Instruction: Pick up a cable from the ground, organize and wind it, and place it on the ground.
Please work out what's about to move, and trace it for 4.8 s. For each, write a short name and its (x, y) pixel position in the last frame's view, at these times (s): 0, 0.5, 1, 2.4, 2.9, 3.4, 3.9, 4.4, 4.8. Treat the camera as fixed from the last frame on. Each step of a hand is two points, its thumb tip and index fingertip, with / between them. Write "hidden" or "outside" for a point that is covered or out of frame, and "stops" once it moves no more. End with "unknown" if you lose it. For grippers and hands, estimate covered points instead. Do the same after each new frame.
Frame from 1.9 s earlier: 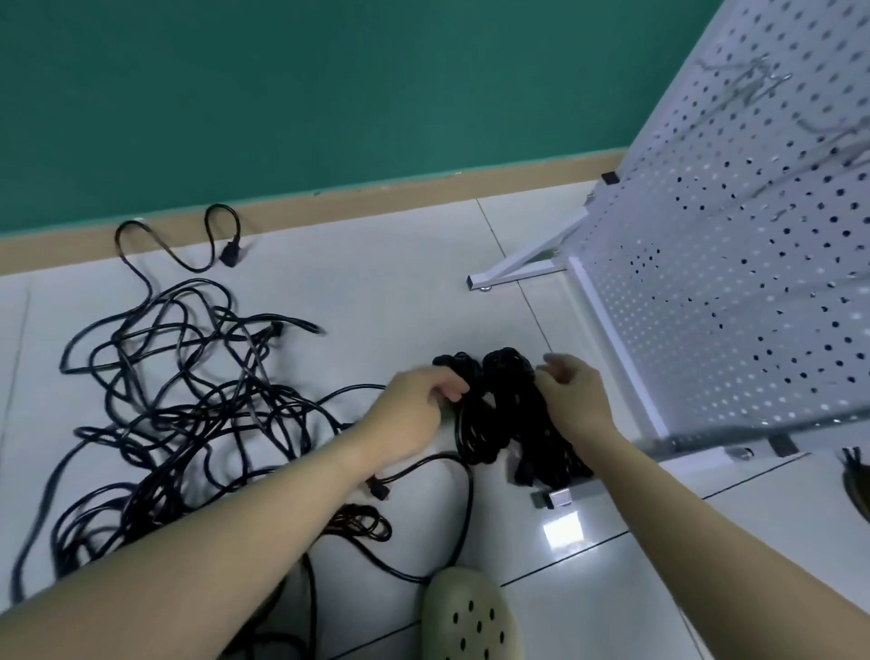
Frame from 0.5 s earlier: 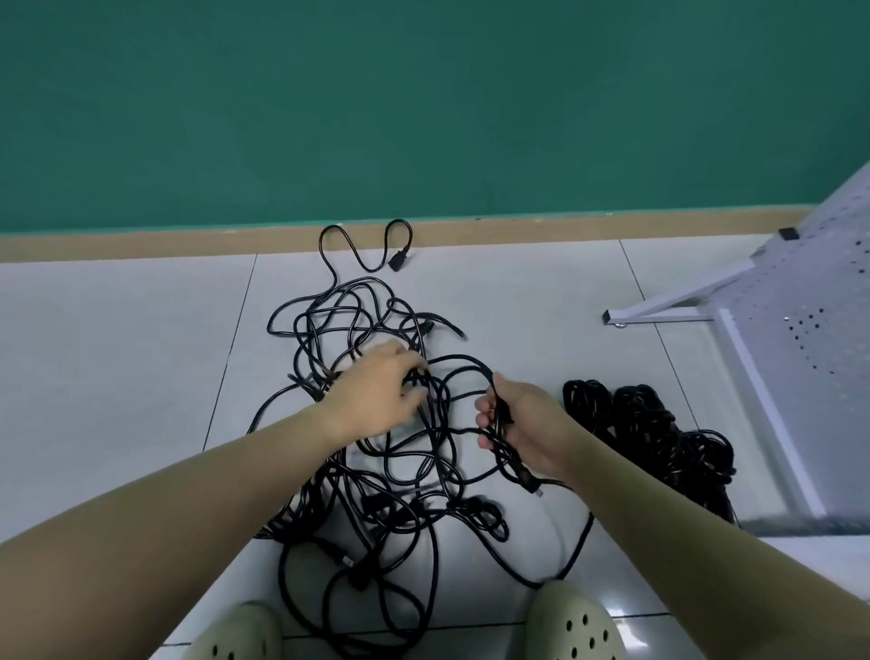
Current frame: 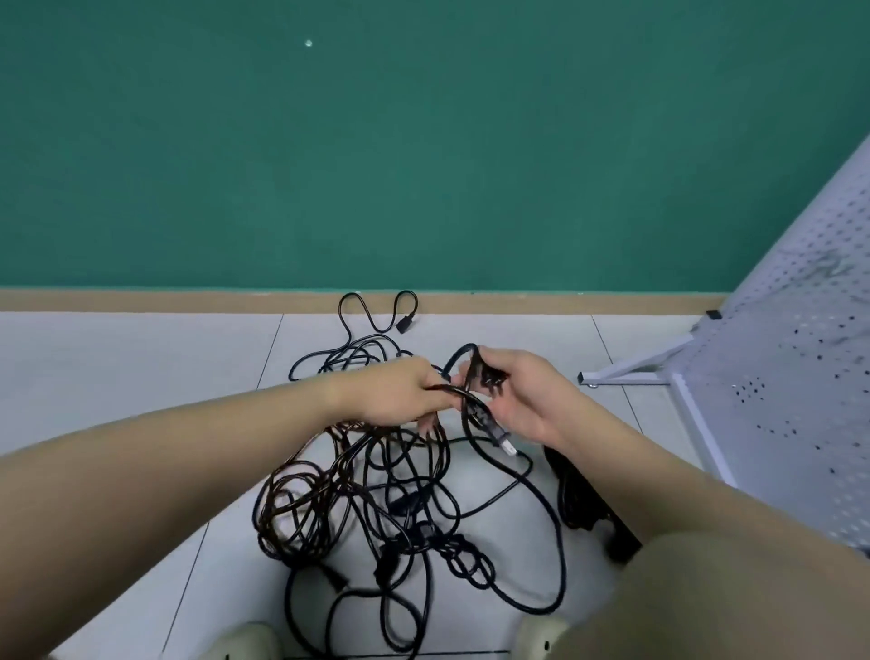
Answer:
black power cable: (469, 401) (408, 276) (304, 181) (256, 144) (397, 221) (316, 36) (313, 245) outside (422, 225)
left hand: (464, 400)/(428, 430) (412, 264)/(385, 279) (342, 155)/(324, 198) (197, 157)/(253, 185) (320, 365)/(294, 377) (247, 53)/(235, 114) (240, 50)/(254, 129) (401, 343)/(429, 323) (383, 240)/(332, 287)
right hand: (474, 353)/(459, 364) (487, 319)/(487, 337) (366, 164)/(365, 237) (317, 217)/(322, 263) (528, 94)/(502, 126) (450, 221)/(437, 230) (324, 306)/(333, 331) outside/(500, 5) (486, 178)/(461, 187)

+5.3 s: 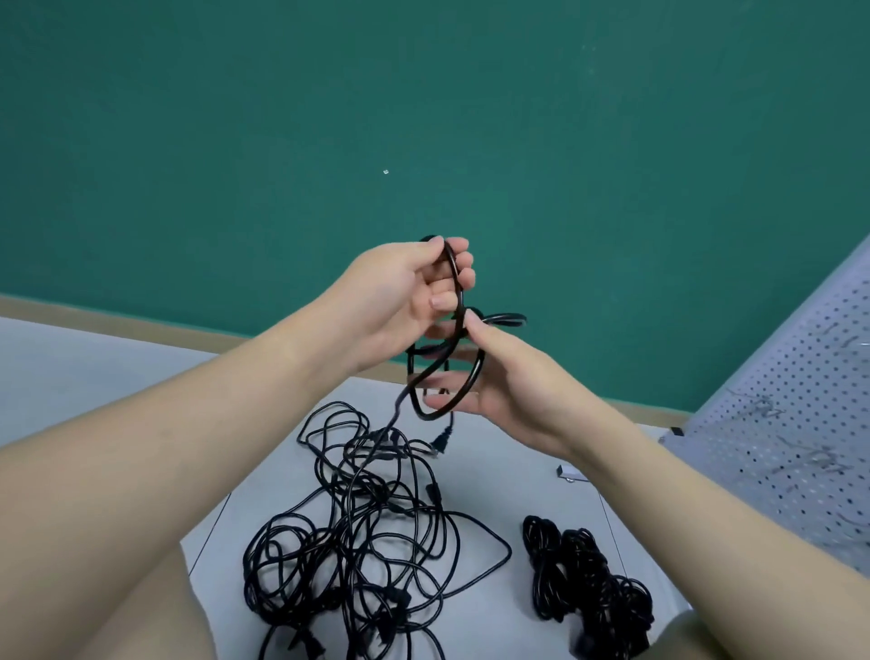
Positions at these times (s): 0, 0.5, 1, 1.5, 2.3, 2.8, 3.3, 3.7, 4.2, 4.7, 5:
black power cable: (449, 347) (503, 309) (518, 318) (461, 411) (405, 369) (417, 264) (437, 308) (384, 378) (440, 264) (446, 356) (457, 363)
left hand: (441, 248)/(465, 254) (461, 317)/(459, 337) (452, 354)/(426, 382) (447, 274)/(447, 298) (430, 306)/(447, 350) (384, 241)/(379, 280) (433, 317)/(420, 338) (459, 305)/(438, 347) (418, 289)/(387, 306) (465, 367)/(424, 362) (470, 349)/(431, 346)
right hand: (455, 315)/(419, 334) (520, 274)/(506, 296) (562, 280)/(545, 300) (451, 358)/(424, 413) (481, 320)/(490, 360) (458, 347)/(484, 385) (511, 262)/(501, 306) (485, 286)/(484, 309) (540, 254)/(545, 287) (468, 325)/(467, 352) (464, 351)/(465, 363)

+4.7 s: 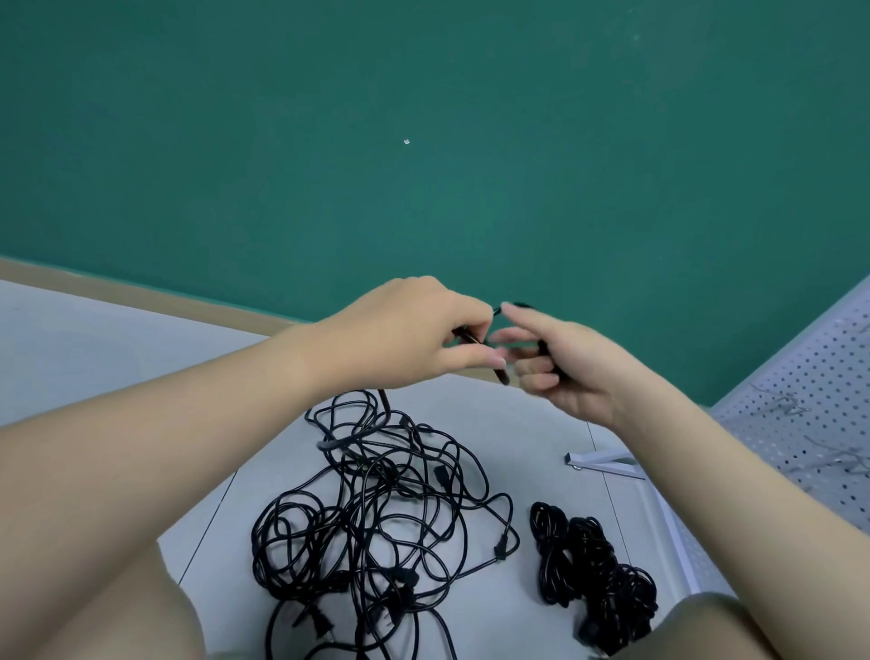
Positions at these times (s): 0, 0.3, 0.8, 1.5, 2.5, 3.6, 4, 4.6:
black power cable: (478, 340) (490, 349) (508, 353) (475, 310) (535, 285) (597, 314) (584, 320) (489, 346)
left hand: (503, 354)/(458, 346) (512, 335)/(467, 330) (476, 346)/(425, 368) (488, 287)/(459, 298) (490, 246)/(464, 293) (485, 334)/(446, 362) (464, 288)/(436, 300) (496, 294)/(467, 293)
right hand: (501, 308)/(496, 337) (493, 336)/(494, 348) (525, 296)/(525, 305) (425, 355)/(431, 357) (483, 279)/(492, 308) (577, 282)/(585, 278) (571, 251)/(557, 279) (457, 366)/(447, 349)

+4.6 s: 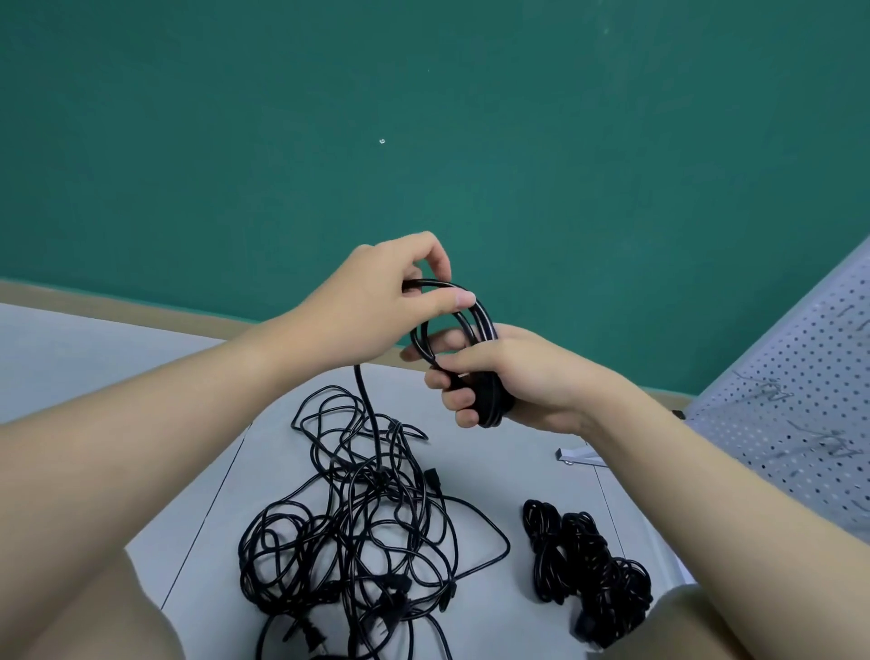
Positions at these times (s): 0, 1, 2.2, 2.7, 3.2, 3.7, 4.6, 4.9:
black power cable: (465, 347) (511, 305) (483, 347) (558, 282) (528, 296) (619, 272) (479, 338) (494, 320)
left hand: (469, 293)/(441, 293) (499, 352)/(470, 407) (486, 302)/(451, 309) (458, 265)/(426, 300) (497, 344)/(450, 373) (475, 356)/(405, 347) (499, 295)/(430, 279) (457, 255)/(437, 287)
right hand: (433, 368)/(423, 351) (459, 301)/(456, 310) (462, 389)/(436, 375) (534, 264)/(506, 236) (479, 300)/(475, 280) (581, 245)/(595, 234) (456, 372)/(423, 336) (478, 358)/(425, 319)

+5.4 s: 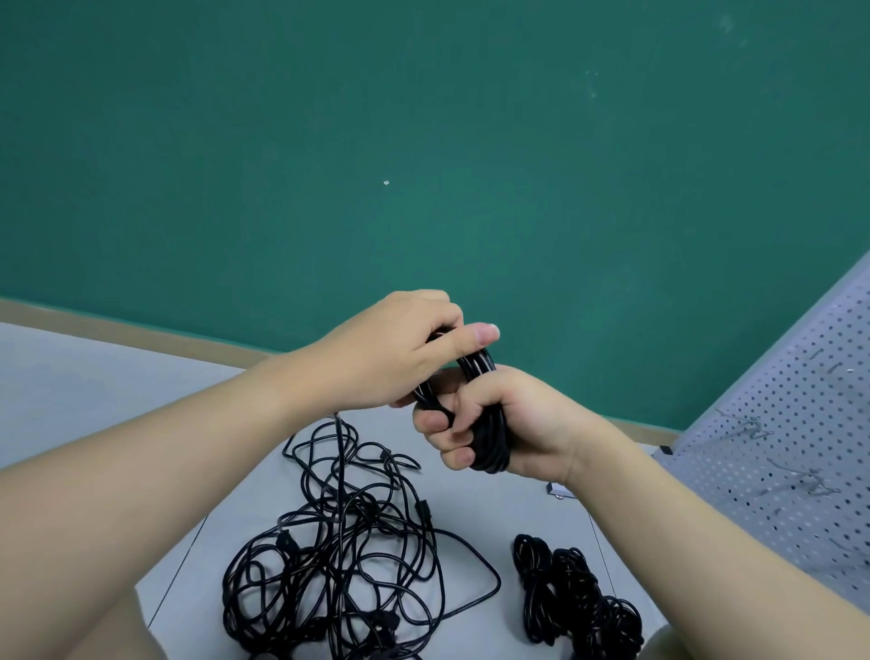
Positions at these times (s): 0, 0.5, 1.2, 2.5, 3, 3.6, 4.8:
black power cable: (469, 401) (445, 391) (463, 368) (618, 322) (514, 354) (507, 349) (531, 349)
left hand: (492, 325)/(445, 362) (482, 296)/(418, 340) (449, 250)/(422, 325) (446, 332)/(405, 363) (464, 296)/(442, 339) (426, 272)/(411, 311) (475, 416)/(438, 446)
right hand: (452, 426)/(404, 411) (393, 380)/(400, 386) (405, 377)/(425, 372) (596, 280)/(618, 304) (507, 299)/(466, 360) (473, 350)/(461, 347) (490, 348)/(485, 347)

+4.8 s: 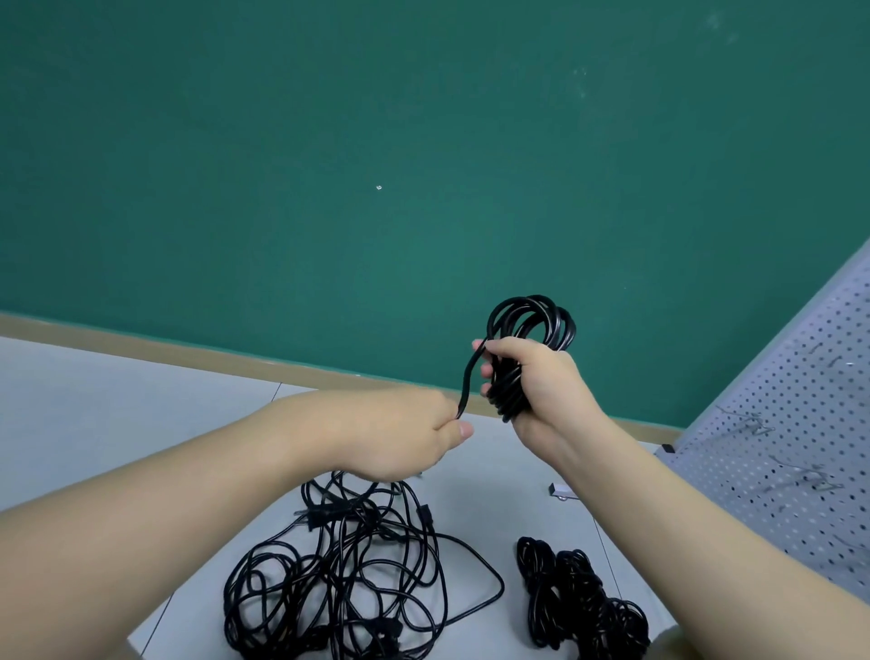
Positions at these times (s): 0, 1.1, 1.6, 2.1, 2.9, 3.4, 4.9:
black power cable: (523, 351) (553, 341) (466, 398) (533, 332) (530, 329) (535, 329) (509, 365)
left hand: (468, 421)/(431, 452) (473, 353)/(445, 368) (477, 350)/(420, 331) (440, 312)/(425, 363) (481, 361)/(456, 426) (451, 368)/(411, 382) (484, 367)/(422, 347)
right hand: (482, 351)/(477, 350) (536, 287)/(523, 324) (438, 432)/(413, 417) (491, 341)/(501, 308) (480, 321)/(479, 300) (485, 330)/(497, 310) (491, 331)/(452, 354)

